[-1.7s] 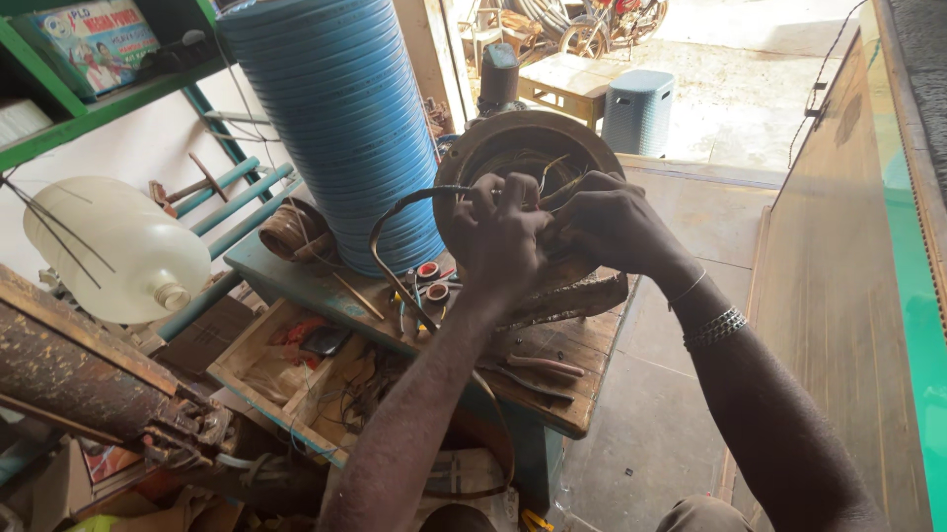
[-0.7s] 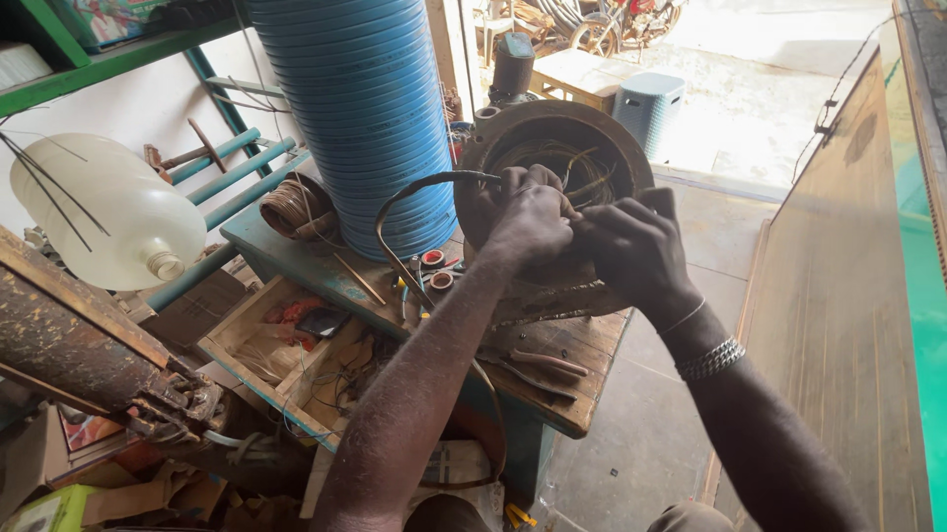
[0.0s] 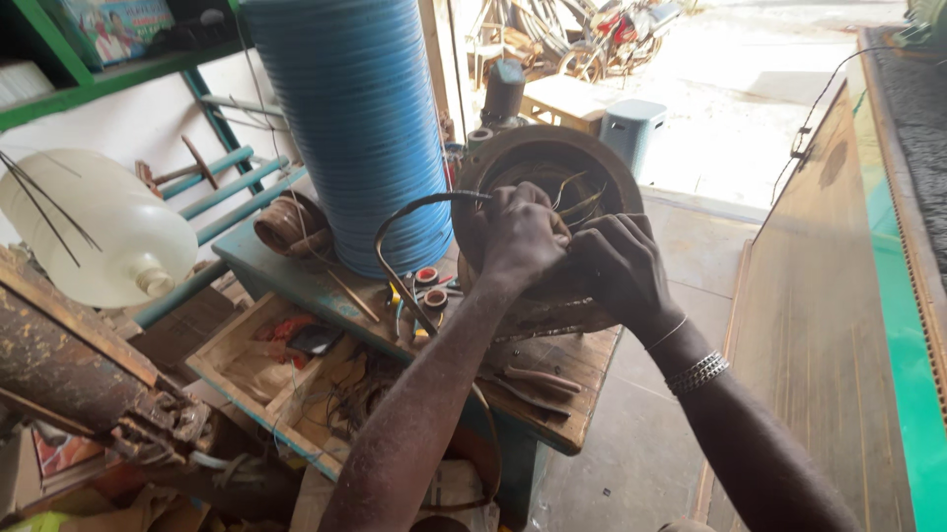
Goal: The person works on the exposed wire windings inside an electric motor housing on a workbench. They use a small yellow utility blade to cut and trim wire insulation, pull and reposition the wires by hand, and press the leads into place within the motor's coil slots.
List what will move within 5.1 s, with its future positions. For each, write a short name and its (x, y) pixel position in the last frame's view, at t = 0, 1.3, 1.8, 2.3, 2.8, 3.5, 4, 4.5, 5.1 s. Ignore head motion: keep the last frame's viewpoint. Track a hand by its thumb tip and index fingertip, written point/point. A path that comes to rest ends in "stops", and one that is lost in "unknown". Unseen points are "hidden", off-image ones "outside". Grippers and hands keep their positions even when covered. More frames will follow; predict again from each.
black flat power cable: (379, 239) (390, 243) (383, 245) (390, 242) (396, 239) (402, 240) (396, 240) stops
left hand: (576, 245)/(567, 245) (553, 237)/(562, 232) (565, 244)/(564, 237) (571, 245)/(569, 240) (577, 251)/(567, 242) (575, 230)/(574, 233) (579, 244)/(571, 237) stops
right hand: (570, 257)/(577, 248) (594, 233)/(576, 204) (582, 255)/(569, 234) (588, 238)/(588, 240) (578, 238)/(579, 228) (583, 239)/(577, 232) (599, 245)/(600, 230) (576, 242)/(571, 238) (590, 238)/(600, 225)

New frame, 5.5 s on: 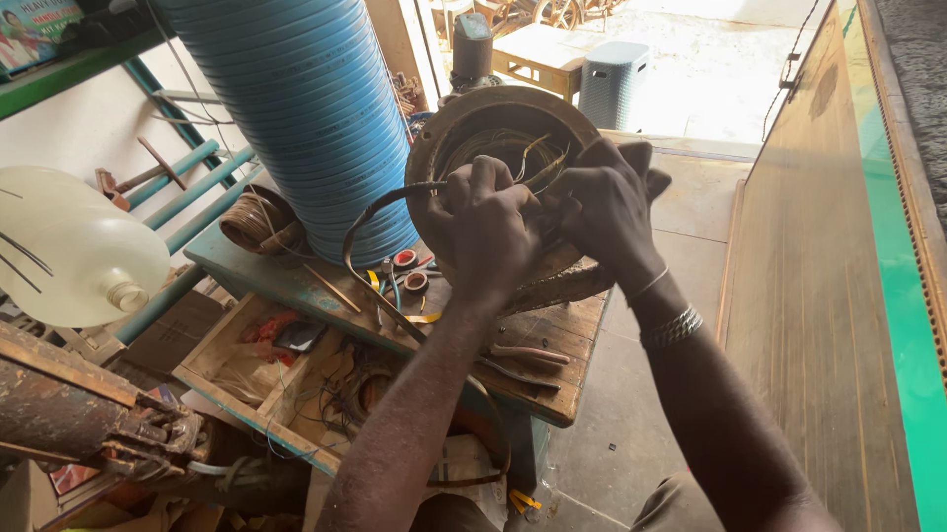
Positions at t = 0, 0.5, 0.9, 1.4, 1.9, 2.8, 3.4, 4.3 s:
black flat power cable: (349, 236) (347, 240) (342, 242) (349, 235) (347, 235) (356, 234) (351, 241) (368, 231)
left hand: (542, 216)/(535, 211) (547, 219)/(546, 215) (541, 216)/(539, 212) (545, 234)/(543, 228) (541, 213)/(539, 212) (524, 207)/(527, 204) (532, 217)/(533, 204) (554, 208)/(550, 201)
right hand: (553, 197)/(552, 195) (576, 198)/(571, 191) (544, 226)/(543, 202) (628, 154)/(639, 148) (554, 228)/(550, 200) (549, 200)/(545, 195) (554, 217)/(549, 210) (573, 208)/(566, 205)

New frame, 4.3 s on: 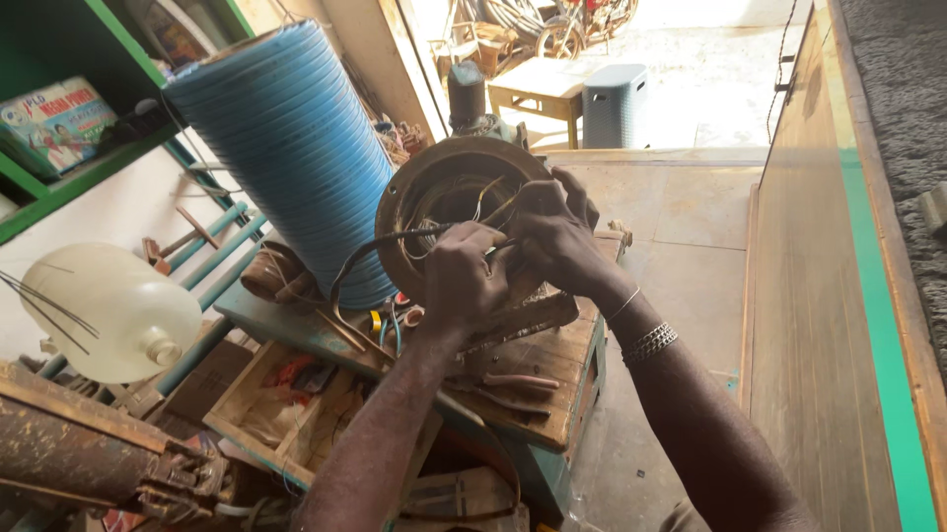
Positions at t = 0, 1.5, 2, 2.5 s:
left hand: (506, 246)/(503, 240) (502, 243)/(505, 236) (489, 254)/(502, 238) (512, 266)/(500, 251)

